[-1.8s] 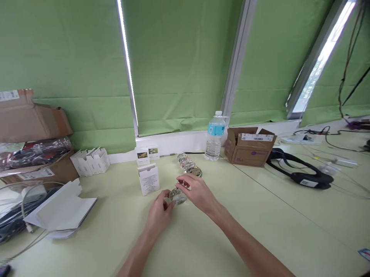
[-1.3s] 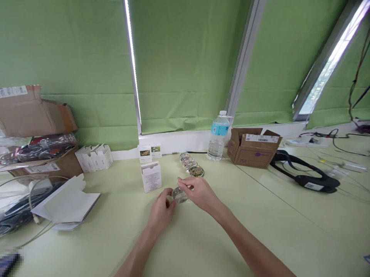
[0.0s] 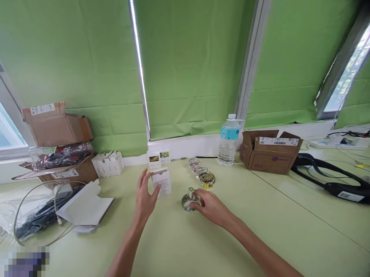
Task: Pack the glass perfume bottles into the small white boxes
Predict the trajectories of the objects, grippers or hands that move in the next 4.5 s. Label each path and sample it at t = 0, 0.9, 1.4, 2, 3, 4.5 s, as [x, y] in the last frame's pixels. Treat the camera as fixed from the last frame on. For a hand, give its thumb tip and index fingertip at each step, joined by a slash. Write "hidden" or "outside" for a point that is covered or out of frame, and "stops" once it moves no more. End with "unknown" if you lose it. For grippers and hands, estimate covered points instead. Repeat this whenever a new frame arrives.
round glass perfume bottle with silver neck: [189, 202] [183, 197] [181, 203] [180, 204] hidden hidden
silver perfume cap: [191, 192] [206, 194] [194, 200] [184, 201] hidden hidden
small white perfume box: [162, 182] [181, 212] [179, 211] [180, 208] [180, 203] [181, 207]
left hand: [158, 185]/[155, 174] [173, 207]/[180, 204] [176, 212]/[173, 195] [177, 212]/[175, 196] [175, 203]/[168, 187] [172, 200]/[173, 190]
right hand: [192, 203]/[195, 202] [197, 202]/[194, 192] [191, 208]/[186, 200] [186, 210]/[180, 203] [187, 201]/[181, 196] [189, 194]/[184, 191]

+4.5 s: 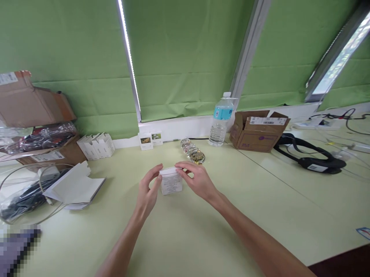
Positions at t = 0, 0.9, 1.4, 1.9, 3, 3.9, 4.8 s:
small white perfume box: [171, 182] [170, 178] [167, 180] [166, 167] [158, 139] stops
small white perfume box: hidden hidden hidden hidden [98, 142] [93, 144] [157, 158]
left hand: [162, 176]/[164, 167] [167, 181]/[166, 174] [165, 189]/[161, 168] [157, 177]/[158, 176] [155, 177]/[159, 181] unknown
right hand: [180, 170]/[174, 168] [180, 178]/[176, 164] [171, 192]/[171, 189] [172, 170]/[171, 164] [161, 144]/[163, 145] [100, 153]/[99, 147] [150, 169]/[146, 163]

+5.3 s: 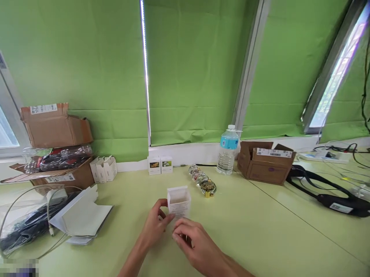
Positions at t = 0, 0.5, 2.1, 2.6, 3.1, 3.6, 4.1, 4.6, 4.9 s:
white cardboard insert: [82, 214] [82, 214] [88, 210] [85, 206] [115, 216] [163, 232] [171, 238] [165, 239] [169, 244]
left hand: [174, 215]/[174, 205] [143, 206]/[145, 199] [85, 219]/[81, 204] [81, 218]/[83, 216] [94, 217]/[93, 211] [142, 243]/[149, 233] [160, 247]/[164, 234] [163, 233]/[155, 215] [164, 240]/[163, 225]
right hand: [177, 235]/[174, 244] [176, 252]/[175, 265] unknown

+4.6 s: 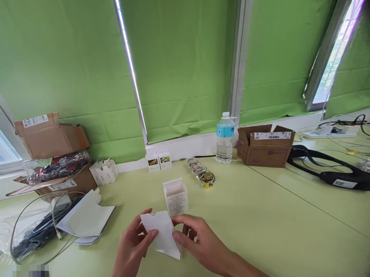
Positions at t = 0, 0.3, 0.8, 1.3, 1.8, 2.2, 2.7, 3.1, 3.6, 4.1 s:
white cardboard insert: [161, 233] [166, 238] [168, 244] [185, 206] [182, 176] [172, 175] [172, 178] [171, 181] [170, 189] hidden
left hand: [157, 228]/[151, 211] [158, 235]/[159, 221] [159, 250]/[164, 230] [162, 207]/[162, 194] [176, 198]/[171, 187] [170, 198]/[165, 188] [169, 198]/[164, 188] [168, 199]/[164, 188] [169, 200]/[164, 188] [173, 208]/[170, 197]
right hand: [175, 235]/[167, 221] [176, 237]/[171, 224] [178, 247]/[171, 233] [195, 205]/[190, 199] [194, 173]/[189, 167] [181, 174]/[178, 171] [179, 173]/[175, 162] [178, 173]/[173, 173] [178, 186]/[177, 193] unknown

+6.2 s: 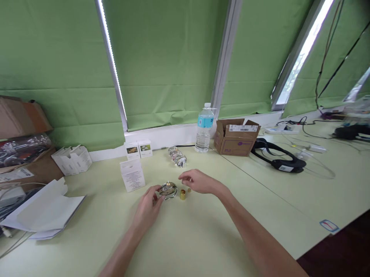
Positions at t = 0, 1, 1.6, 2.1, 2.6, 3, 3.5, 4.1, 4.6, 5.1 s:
gold perfume cap: [183, 194] hidden hidden hidden hidden hidden hidden [179, 183] [166, 180] [165, 183]

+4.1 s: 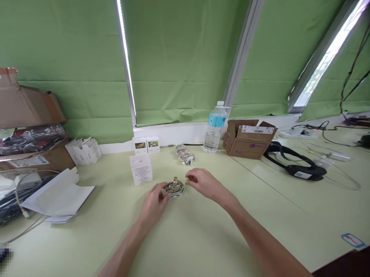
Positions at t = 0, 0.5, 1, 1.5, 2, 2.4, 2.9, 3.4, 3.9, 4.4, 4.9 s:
small white perfume box: [141, 169] [141, 169] [141, 169] [141, 168] [144, 171] [162, 181] [165, 186] [167, 186] [168, 184] [168, 182] [168, 178]
round glass perfume bottle with gold neck: [174, 189] [173, 189] [173, 189] [173, 189] [171, 180] [169, 178] [169, 183] [167, 184] [165, 183] [163, 182] hidden
gold perfume cap: [188, 182] [176, 177] [175, 181] [175, 180] [180, 174] [186, 178] [180, 181] [175, 183] [170, 183] [167, 181] hidden
left hand: [169, 194]/[170, 187] [169, 194]/[170, 187] [168, 194]/[170, 187] [146, 177]/[141, 167] [139, 173]/[140, 167] [157, 186]/[163, 185] [161, 190]/[165, 178] [162, 191]/[165, 179] [162, 191]/[166, 179] [159, 188]/[161, 181] [162, 181]/[160, 176]
right hand: [190, 182]/[188, 184] [176, 180]/[173, 177] [174, 184]/[171, 181] [174, 189]/[179, 189] [176, 183]/[179, 180] [180, 184]/[178, 172] [177, 189]/[171, 178] [175, 190]/[170, 181] [174, 189]/[166, 182] [177, 190]/[169, 186] [180, 177]/[179, 167]

